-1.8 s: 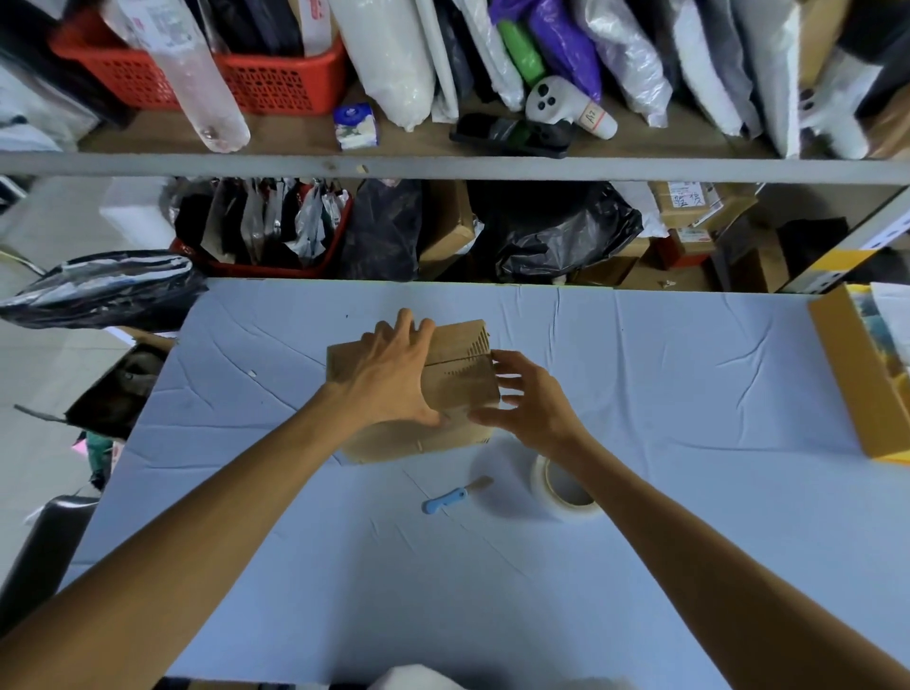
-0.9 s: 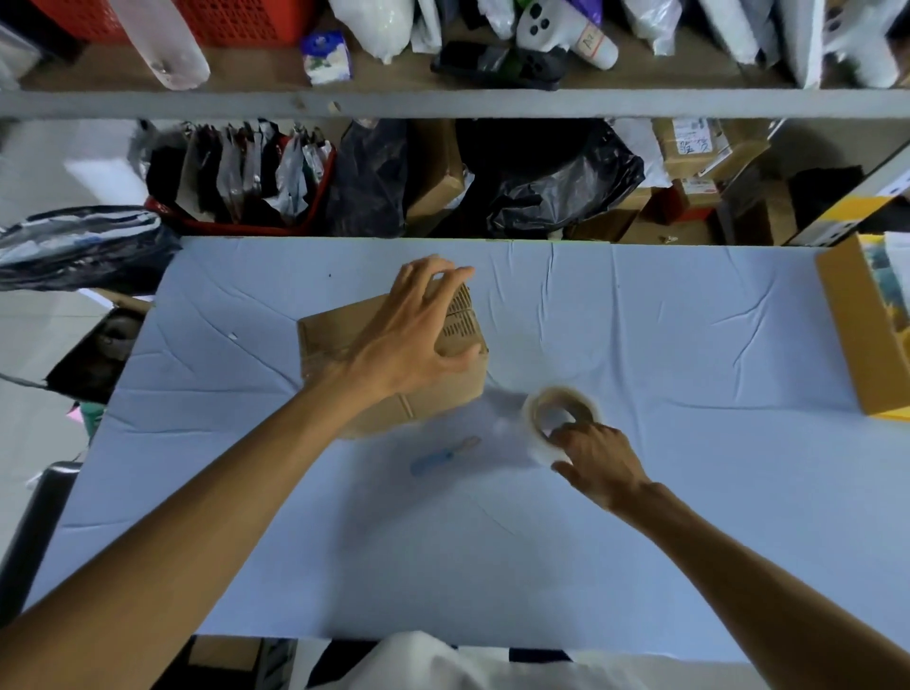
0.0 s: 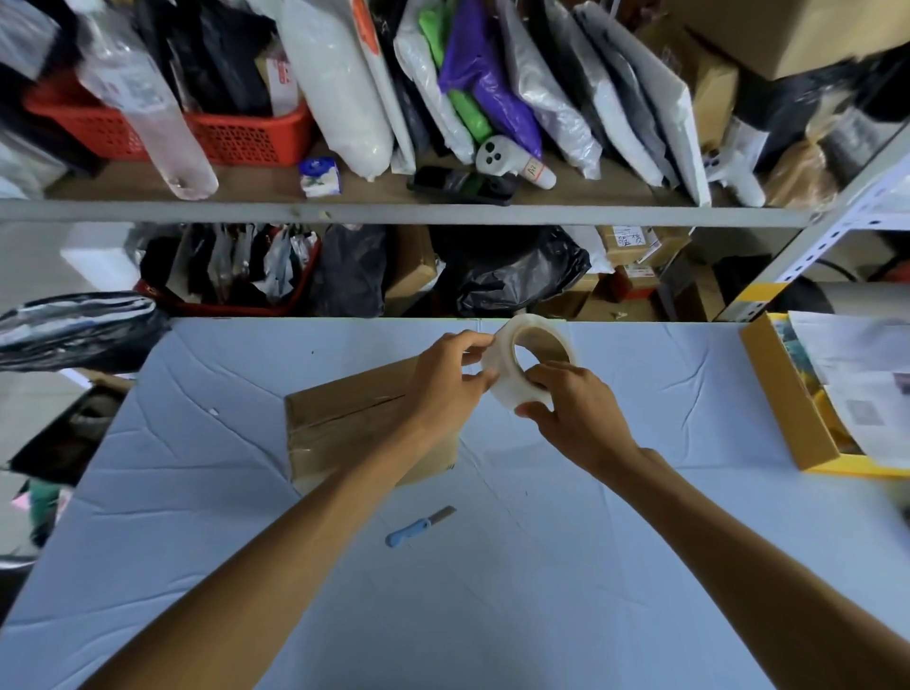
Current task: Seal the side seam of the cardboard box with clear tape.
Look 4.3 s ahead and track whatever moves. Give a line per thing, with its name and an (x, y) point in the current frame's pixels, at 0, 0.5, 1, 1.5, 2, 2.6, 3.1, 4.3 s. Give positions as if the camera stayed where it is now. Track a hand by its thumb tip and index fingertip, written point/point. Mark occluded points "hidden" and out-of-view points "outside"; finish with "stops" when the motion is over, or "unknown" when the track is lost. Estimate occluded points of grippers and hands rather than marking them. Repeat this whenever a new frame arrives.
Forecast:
roll of clear tape: (528, 361) (523, 368) (508, 429) (528, 464) (487, 481) (483, 472) (482, 471) (488, 477)
left hand: (497, 364)/(491, 333) (484, 358)/(483, 357) (450, 332)/(451, 329) (438, 331)/(436, 328) (428, 336)/(428, 331) (424, 339)/(425, 333) (430, 350)/(425, 294) (443, 363)/(443, 343)
right hand: (520, 402)/(521, 379) (506, 396)/(513, 375) (505, 411)/(501, 427) (500, 406)/(526, 433) (469, 410)/(499, 447) (465, 409)/(504, 439) (461, 408)/(500, 439) (462, 411)/(492, 443)

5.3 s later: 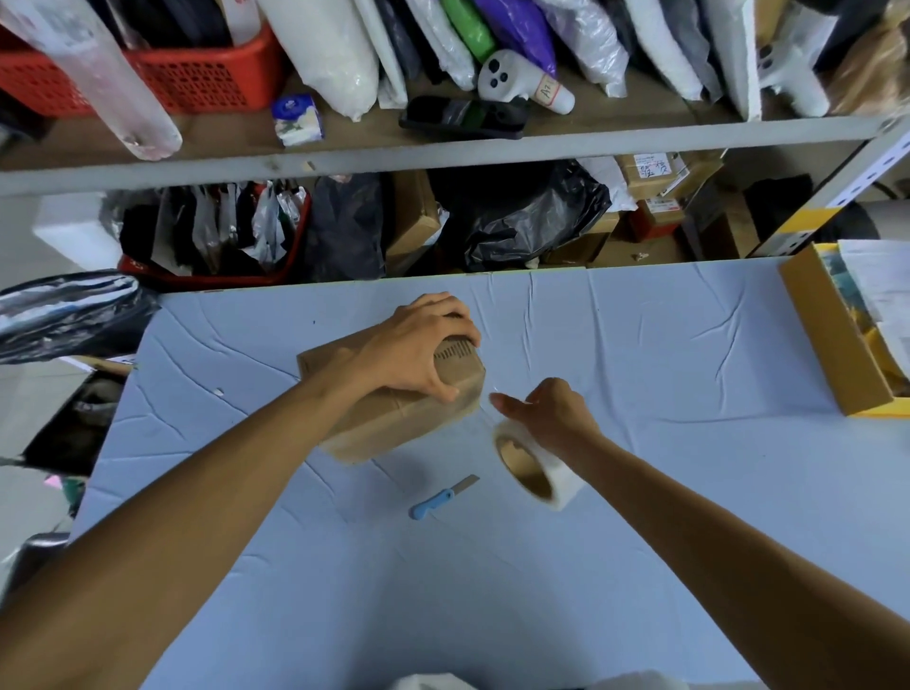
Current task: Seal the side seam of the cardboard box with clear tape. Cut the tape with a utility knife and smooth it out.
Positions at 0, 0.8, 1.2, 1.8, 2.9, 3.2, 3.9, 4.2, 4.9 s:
roll of clear tape: (537, 464) (549, 481) (566, 508) (563, 490) (555, 499) (557, 495) stops
blue utility knife: (442, 497) (442, 497) (442, 497) (442, 497) (457, 494) (460, 407) (475, 404) stops
left hand: (464, 393)/(479, 343) (469, 355)/(471, 345) (470, 339)/(471, 347) (464, 331)/(473, 355) (459, 488)/(450, 490) (468, 399)/(462, 409) (479, 399)/(472, 407) (478, 402)/(470, 408) (474, 404)/(475, 396)
right hand: (491, 390)/(528, 408) (523, 419)/(518, 423) (511, 439)/(528, 464) (527, 425)/(528, 429) (520, 427)/(524, 432) (524, 417)/(527, 428) (525, 418)/(527, 427) (525, 416)/(523, 427) (526, 427)/(521, 433)

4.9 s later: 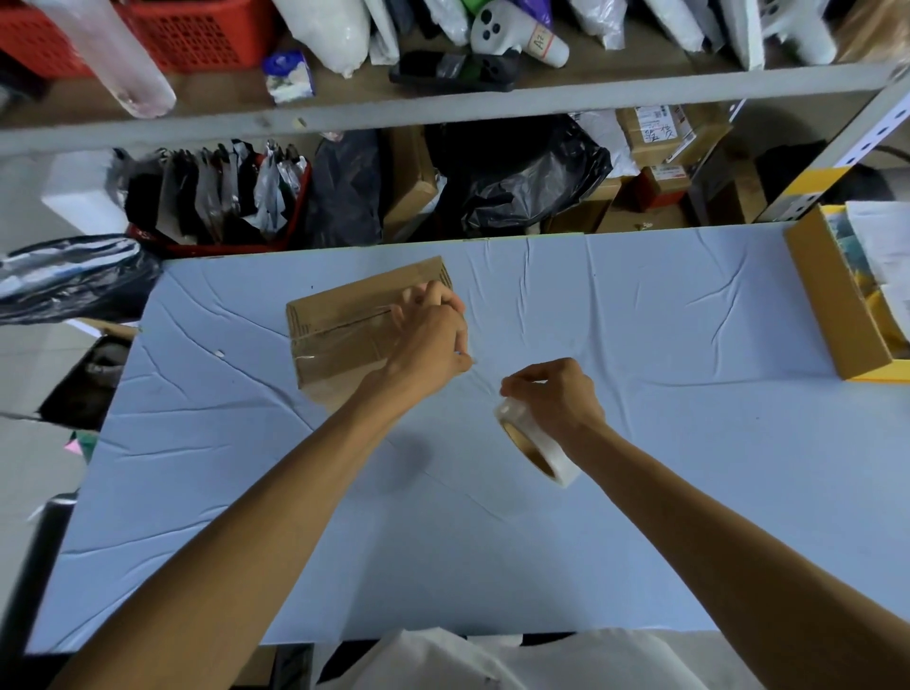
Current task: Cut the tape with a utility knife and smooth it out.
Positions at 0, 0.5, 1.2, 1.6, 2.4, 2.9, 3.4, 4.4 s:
roll of clear tape: (539, 440) (581, 473) (599, 455) (548, 401) (547, 421) stops
blue utility knife: (462, 353) (460, 357) (458, 357) (455, 389) (434, 433) (424, 453) stops
left hand: (460, 358)/(460, 349) (467, 365)/(459, 362) (464, 362)/(456, 363) (469, 385)/(457, 392) (469, 393)/(458, 381) (469, 339)/(463, 308) (464, 347)/(460, 315) (462, 344)/(463, 316)
right hand: (510, 379)/(505, 386) (549, 427)/(546, 437) (525, 447)/(513, 374) (534, 417)/(537, 373) (492, 323)/(487, 334) (475, 344)/(480, 338) (481, 337)/(483, 332) (461, 343)/(452, 354)

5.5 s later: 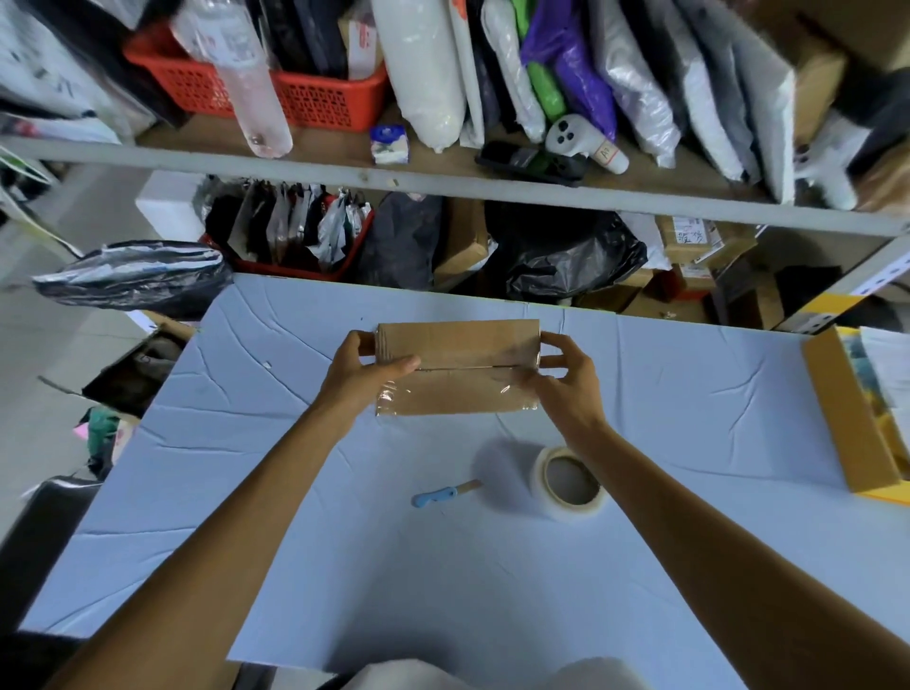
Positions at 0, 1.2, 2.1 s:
brown cardboard box: (458, 367) (470, 334) (464, 379)
left hand: (416, 358)/(389, 345) (410, 357)/(386, 301) (403, 422)/(385, 391)
right hand: (515, 372)/(531, 334) (528, 355)/(546, 316) (507, 423)/(537, 404)

